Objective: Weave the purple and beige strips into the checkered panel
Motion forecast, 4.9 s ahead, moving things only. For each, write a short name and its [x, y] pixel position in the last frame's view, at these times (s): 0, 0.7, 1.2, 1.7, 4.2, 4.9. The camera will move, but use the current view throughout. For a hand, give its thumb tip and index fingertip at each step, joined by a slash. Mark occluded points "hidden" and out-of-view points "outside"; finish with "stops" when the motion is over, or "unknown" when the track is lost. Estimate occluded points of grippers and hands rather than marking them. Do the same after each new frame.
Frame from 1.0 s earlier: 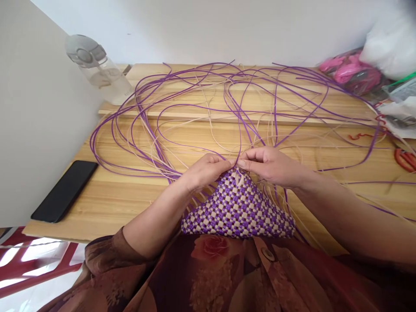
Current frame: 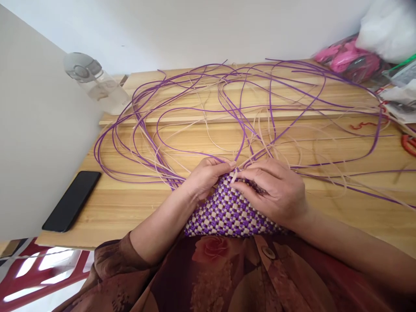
purple and beige checkered woven panel: [233, 210] [232, 212] [230, 212] [231, 211] [239, 204] [233, 203]
beige weaving strip: [235, 176] [237, 180] [235, 179] [237, 179] hidden [246, 157]
right hand: [237, 184]/[236, 180] [240, 193]/[237, 196] [238, 186]/[237, 193] [239, 192]/[237, 196] unknown

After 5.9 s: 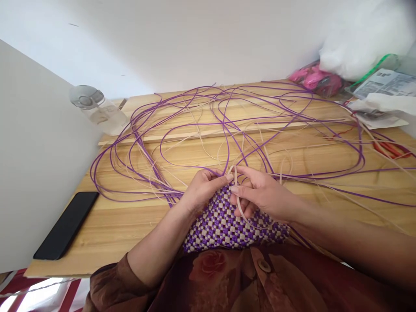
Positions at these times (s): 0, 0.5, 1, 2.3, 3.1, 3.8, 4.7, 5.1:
beige weaving strip: [239, 203] [228, 197] [245, 225] [241, 225] [236, 188] [233, 207] [247, 175] [232, 184]
left hand: [236, 177]/[234, 183] [235, 181]/[233, 179] [235, 180]/[231, 178] [235, 180]/[231, 174] [237, 178]/[226, 183] [229, 178]/[224, 180] [230, 177]/[224, 181] [230, 177]/[226, 178]
right hand: [231, 188]/[229, 170] [232, 172]/[225, 171] [231, 168]/[226, 168] [242, 171]/[243, 174] [239, 190]/[253, 198] [223, 189]/[219, 191] [270, 174]/[255, 170] [237, 189]/[237, 191]

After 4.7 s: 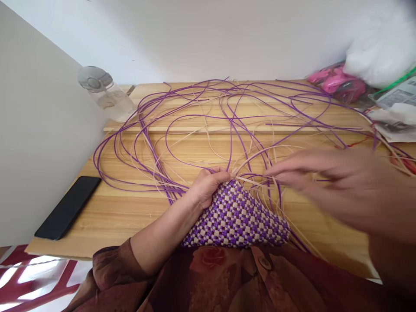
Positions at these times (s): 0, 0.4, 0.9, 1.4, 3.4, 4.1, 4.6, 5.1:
beige weaving strip: [257, 179] [241, 186] [242, 168] [240, 169] hidden [231, 166] [227, 170] [256, 148]
left hand: [237, 178]/[230, 181] [238, 178]/[233, 178] [241, 176]/[234, 177] [244, 178]/[236, 178] [242, 179]/[237, 180] [242, 180]/[238, 175] [234, 173]/[231, 172] [231, 173]/[226, 176]
right hand: [283, 180]/[266, 174] [246, 192]/[245, 194] [242, 173]/[242, 163] [241, 178]/[235, 173] unknown

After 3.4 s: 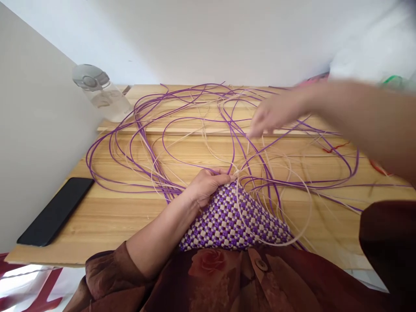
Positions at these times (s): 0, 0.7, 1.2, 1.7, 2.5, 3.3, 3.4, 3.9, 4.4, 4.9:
purple and beige checkered woven panel: [233, 220] [234, 218] [232, 217] [231, 216] [226, 216] [225, 216] [225, 218] [231, 216] [231, 214] [230, 219]
beige weaving strip: hidden [229, 166] [226, 170] [253, 149] [227, 180] [226, 186] [226, 191] [230, 185] [250, 151] [243, 159]
left hand: [240, 178]/[235, 179] [241, 178]/[236, 174] [232, 172]/[229, 172] [229, 173]/[224, 176] [229, 172]/[225, 177] [237, 173]/[231, 181] [237, 173]/[228, 182] [226, 168]/[228, 176] [237, 174]/[231, 180] [228, 186]/[228, 169]

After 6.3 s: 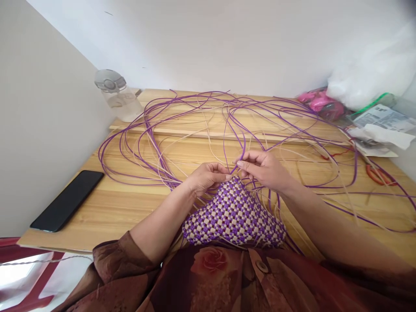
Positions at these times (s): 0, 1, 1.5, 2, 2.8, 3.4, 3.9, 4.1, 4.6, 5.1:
purple weaving strip: [242, 156] [239, 158] [238, 165] [244, 213] [301, 216] [303, 224] [302, 225] [303, 228] [262, 233] [231, 230]
left hand: [237, 178]/[226, 175] [234, 184]/[231, 182] [237, 180]/[228, 183] [238, 178]/[232, 183] [236, 181]/[229, 185] [238, 184]/[234, 186] [238, 183]/[233, 180] stops
right hand: [236, 163]/[237, 167] [247, 164]/[239, 164] [241, 178]/[234, 177] [230, 189]/[219, 181] [224, 162]/[221, 157] [233, 168]/[236, 172] [246, 183]/[255, 189] [243, 185]/[247, 191] [243, 191]/[249, 201] [228, 203]/[222, 206]

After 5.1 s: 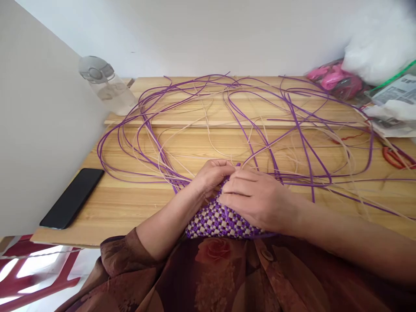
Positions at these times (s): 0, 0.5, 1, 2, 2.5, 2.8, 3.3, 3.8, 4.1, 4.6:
purple and beige checkered woven panel: [233, 214] [240, 208] [240, 209] [239, 210] [239, 209] [239, 210] [240, 211] [239, 211] [241, 209] [239, 204]
purple weaving strip: [234, 224] [288, 177] [259, 171] [252, 169] [246, 162] [239, 160] [247, 128] [256, 90] [225, 159] [217, 158]
left hand: [240, 171]/[234, 173] [241, 163]/[231, 173] [240, 167]/[232, 172] [242, 168]/[236, 172] [243, 169]/[237, 172] [242, 170]/[237, 173] [242, 170]/[236, 174] [242, 169]/[236, 172] [244, 170]/[238, 172] [238, 165]/[235, 163]
right hand: [230, 196]/[225, 199] [238, 164]/[241, 169] [263, 178]/[263, 180] [247, 168]/[248, 169] [244, 169]/[242, 162] [239, 166]/[237, 165] unknown

